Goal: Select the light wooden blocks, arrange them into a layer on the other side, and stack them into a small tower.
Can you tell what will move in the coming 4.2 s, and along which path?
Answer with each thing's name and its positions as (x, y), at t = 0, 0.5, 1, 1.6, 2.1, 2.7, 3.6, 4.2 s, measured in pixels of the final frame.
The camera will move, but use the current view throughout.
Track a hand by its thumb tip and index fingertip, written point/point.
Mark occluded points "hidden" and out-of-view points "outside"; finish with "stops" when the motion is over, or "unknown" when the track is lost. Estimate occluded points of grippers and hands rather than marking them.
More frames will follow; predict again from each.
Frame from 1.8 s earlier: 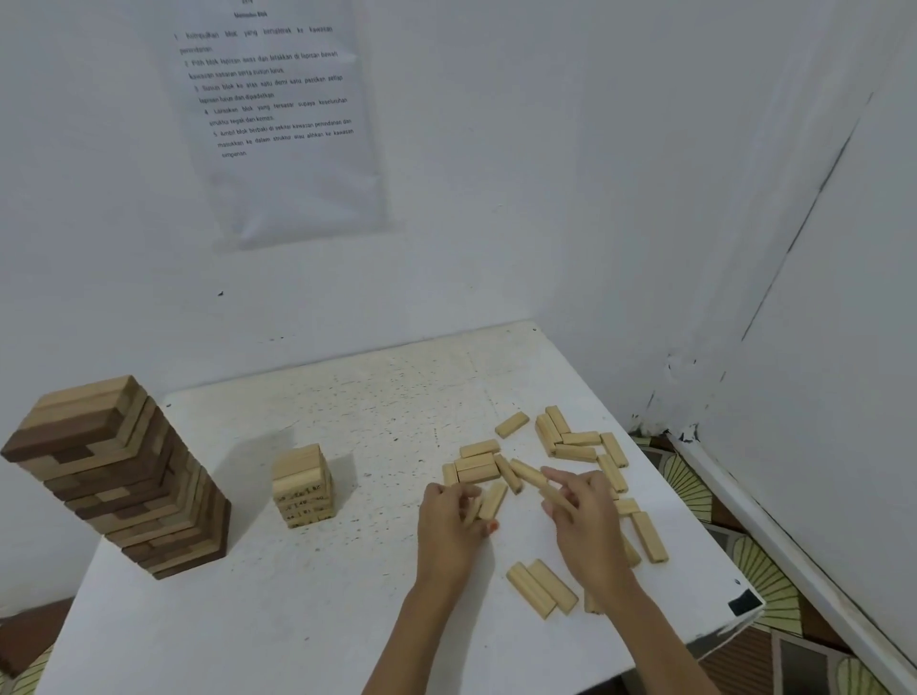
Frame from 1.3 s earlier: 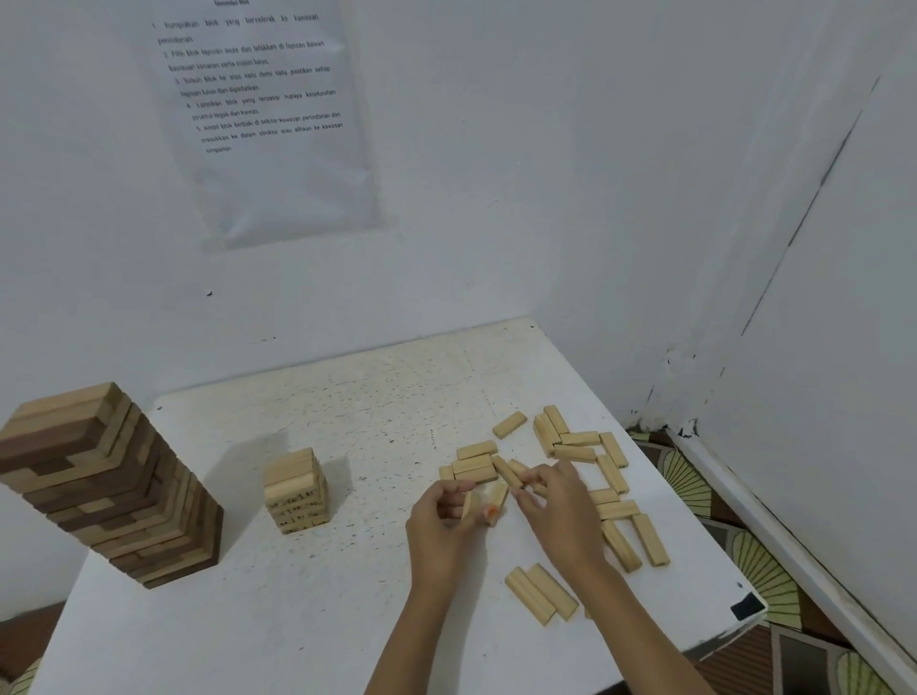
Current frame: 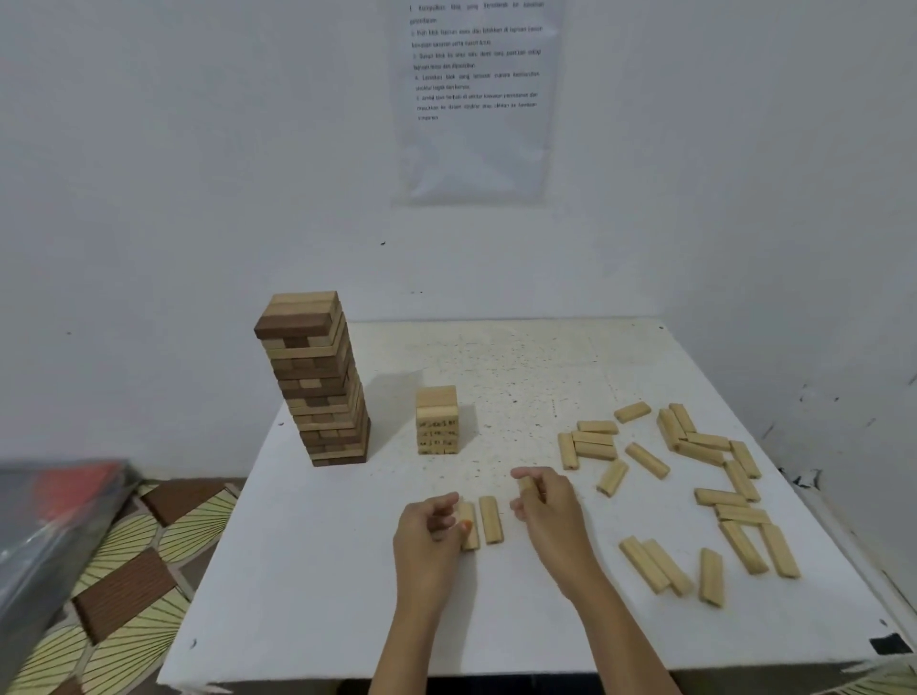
light wooden block: (467, 523) (476, 523) (476, 522) (478, 519) (479, 520) (478, 514) (429, 395) (425, 394)
light wooden block: (490, 519) (491, 520) (492, 519) (494, 519) (494, 520) (494, 514) (443, 394) (439, 392)
light wooden block: (526, 490) (510, 515) (508, 517) (509, 517) (510, 519) (509, 514) (457, 393) (453, 391)
left hand: (462, 522)/(457, 493) (469, 528)/(467, 497) (499, 555)/(476, 475) (494, 546)/(475, 466) (495, 546)/(479, 474) (495, 548)/(480, 477) (435, 415)/(421, 379) (408, 387)/(420, 367)
right hand: (525, 487)/(508, 475) (500, 508)/(511, 497) (502, 546)/(490, 470) (498, 548)/(494, 469) (496, 550)/(502, 458) (495, 543)/(501, 469) (446, 417)/(448, 361) (437, 413)/(442, 360)

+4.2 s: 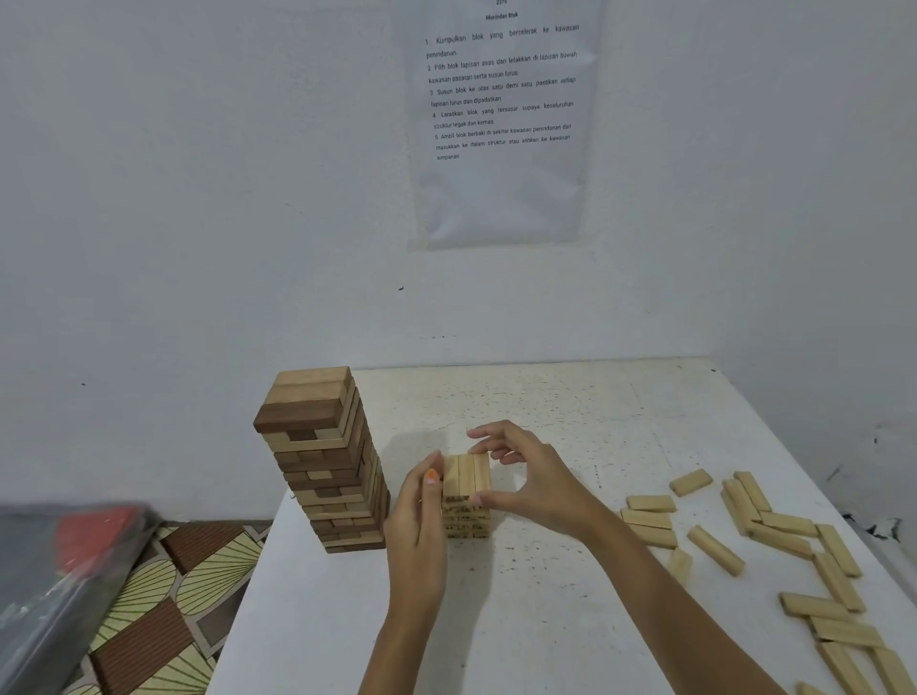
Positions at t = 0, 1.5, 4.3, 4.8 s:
left hand: (432, 472)/(444, 448) (423, 476)/(433, 449) (439, 486)/(457, 476) (435, 487)/(455, 482)
right hand: (465, 501)/(469, 435) (494, 463)/(471, 458) (493, 478)/(475, 461) unknown

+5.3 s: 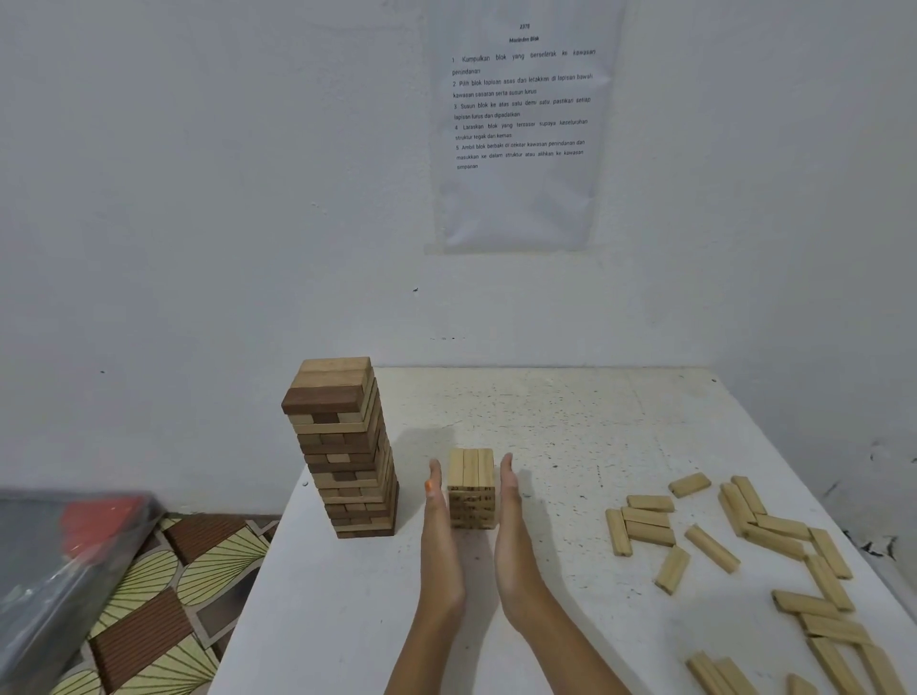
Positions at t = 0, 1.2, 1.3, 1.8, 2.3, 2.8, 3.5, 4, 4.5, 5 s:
light wooden block: (708, 675) (708, 675) (708, 675) (692, 663) (689, 594) (692, 585) (541, 570) (496, 579) (499, 589) (501, 599)
light wooden block: (801, 685) (801, 685) (801, 685) outside hidden hidden hidden (537, 582) (550, 582) (531, 589)
light wooden block: (804, 603) (804, 603) (804, 603) (804, 603) (804, 603) (781, 588) (578, 597) (523, 591) (519, 592) (517, 600)
left hand: (444, 473)/(445, 451) (710, 623)/(721, 584) (736, 654)/(733, 607) outside/(746, 638) (732, 613)/(748, 591) (739, 597)/(735, 574) (558, 590)/(553, 550) (497, 600)/(493, 559) (492, 602)/(489, 562) (502, 606)/(504, 554)
right hand: (508, 467)/(498, 446) (768, 616)/(753, 589) (803, 647)/(791, 625) outside/(803, 694) (877, 647)/(869, 664) (779, 585)/(764, 571) (573, 564)/(578, 564) (534, 569)/(537, 534) (546, 580)/(554, 544) (510, 641)/(527, 543)

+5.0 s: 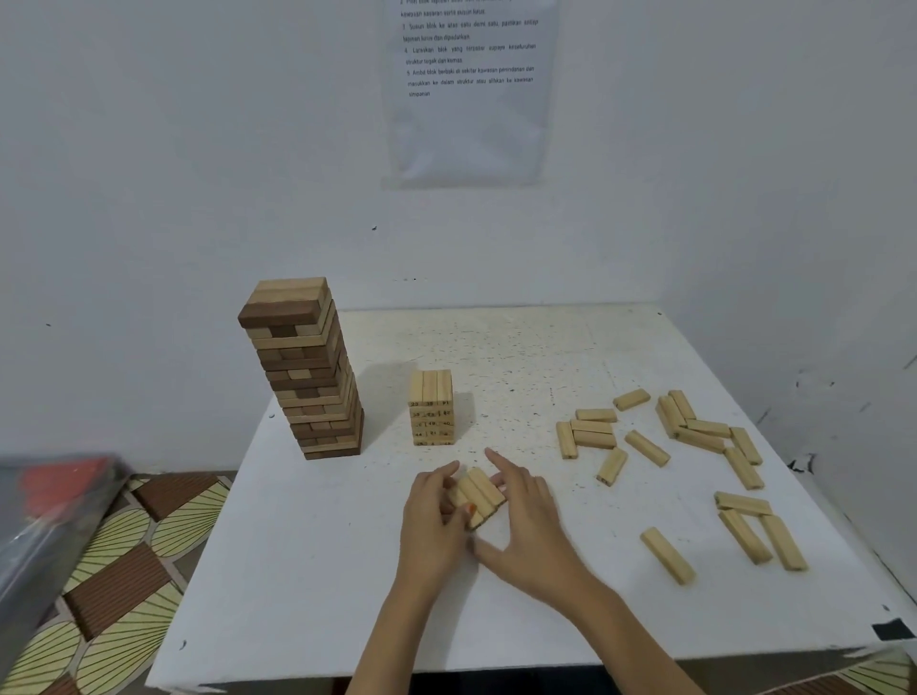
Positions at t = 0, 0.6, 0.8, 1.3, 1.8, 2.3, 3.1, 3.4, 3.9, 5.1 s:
light wooden block: (463, 506) (478, 505) (480, 505) (480, 505) (479, 506) (481, 505) (454, 468) (440, 420) (426, 385) (428, 389)
light wooden block: (487, 487) (475, 475) (478, 475) (479, 475) (477, 475) (471, 475) (454, 436) (440, 392) (427, 364) (429, 369)
light wooden block: (474, 497) (477, 489) (478, 489) (480, 489) (479, 490) (478, 489) (454, 451) (440, 405) (426, 374) (428, 378)
left hand: (462, 505)/(463, 460) (474, 532)/(435, 458) (477, 525)/(443, 458) (468, 523)/(448, 480) (469, 521)/(446, 464) (459, 530)/(448, 486) (433, 472)/(428, 426) (419, 424)/(413, 384) (406, 390)/(400, 361) (406, 395)/(402, 370)
right hand: (468, 529)/(482, 447) (491, 510)/(516, 454) (500, 501)/(514, 479) (500, 501)/(514, 480) (488, 497)/(479, 468) (481, 512)/(479, 493) (458, 482)/(459, 431) (444, 437)/(447, 386) (426, 399)/(429, 352) (432, 396)/(435, 365)

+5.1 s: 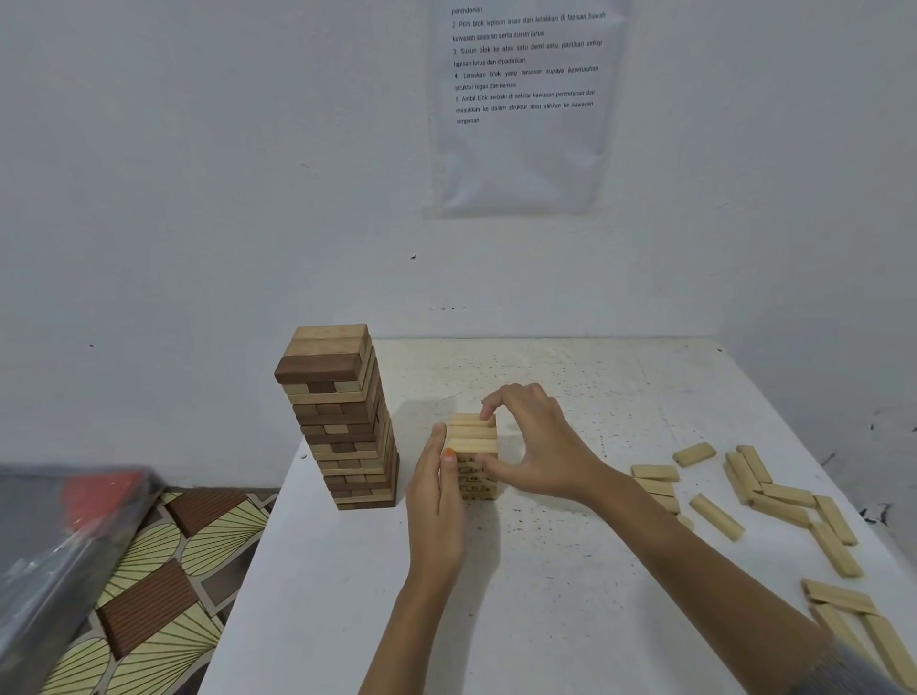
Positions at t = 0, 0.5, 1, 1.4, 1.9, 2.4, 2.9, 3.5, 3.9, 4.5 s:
light wooden block: (685, 523) (685, 523) (685, 523) (688, 534) (720, 523) (714, 507) (689, 523) (528, 548) (514, 558) (533, 554)
light wooden block: (838, 596) (838, 596) (838, 596) (832, 593) (833, 532) hidden hidden (588, 549) (580, 551) (567, 553)
light wooden block: (787, 494) (787, 494) (787, 494) (787, 494) (787, 494) (775, 493) (725, 503) (559, 555) (546, 554) (549, 554)
left hand: (448, 452)/(443, 419) (505, 429)/(502, 384) (662, 501)/(673, 474) (700, 542)/(692, 506) (719, 518)/(727, 498) (717, 499)/(736, 486) (687, 504)/(696, 491) (524, 543)/(522, 508) (504, 554)/(503, 522) (527, 560)/(528, 519)
right hand: (477, 454)/(480, 418) (530, 431)/(522, 423) (724, 503)/(704, 500) (823, 587)/(798, 567) (827, 543)/(814, 516) (796, 499)/(771, 469) (727, 501)/(728, 478) (561, 543)/(557, 527) (575, 534)/(552, 517) (561, 533)/(570, 503)

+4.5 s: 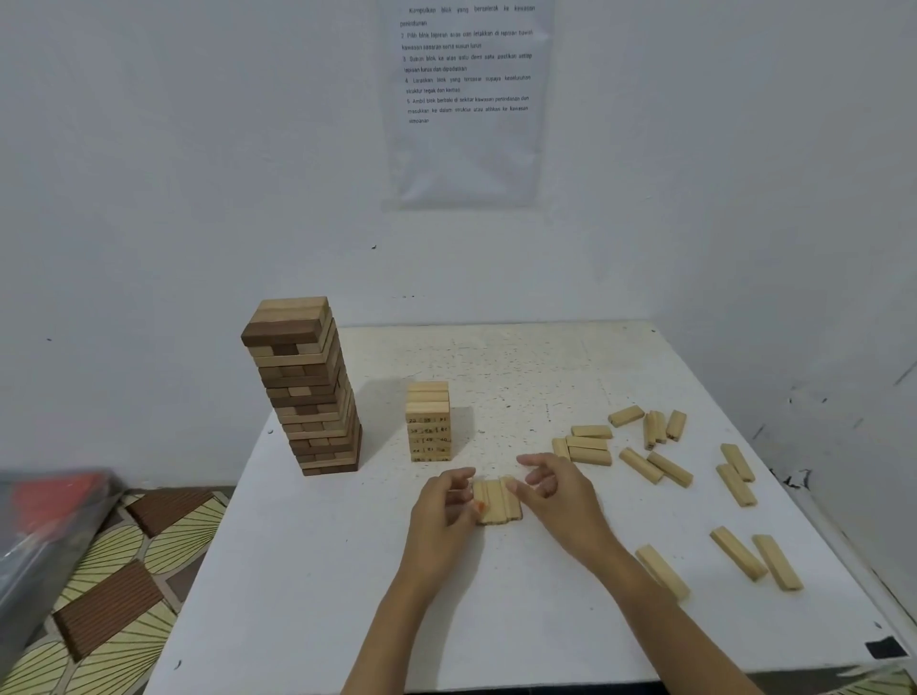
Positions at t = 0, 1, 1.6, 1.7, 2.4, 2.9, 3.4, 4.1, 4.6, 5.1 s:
light wooden block: (481, 502) (486, 504) (484, 504) (484, 501) (424, 403) (412, 388) stops
light wooden block: (512, 499) (514, 502) (514, 504) (514, 501) (454, 402) (440, 386) stops
light wooden block: (496, 500) (500, 503) (498, 504) (499, 501) (438, 403) (426, 387) stops
left hand: (476, 507)/(477, 471) (493, 530)/(476, 488) (496, 533)/(478, 492) (496, 530)/(474, 492) (431, 430)/(407, 389) (384, 390)/(387, 367) (384, 392)/(390, 371) (390, 396)/(399, 375) (400, 387)/(406, 365) (532, 392)/(545, 375)
right hand: (507, 482)/(515, 457) (504, 532)/(502, 455) (502, 532)/(504, 461) (501, 530)/(506, 459) (444, 428)/(447, 369) (429, 411)/(431, 357) (431, 411)/(432, 360) (430, 416)/(432, 364) (449, 386)/(448, 352) (564, 398)/(551, 389)

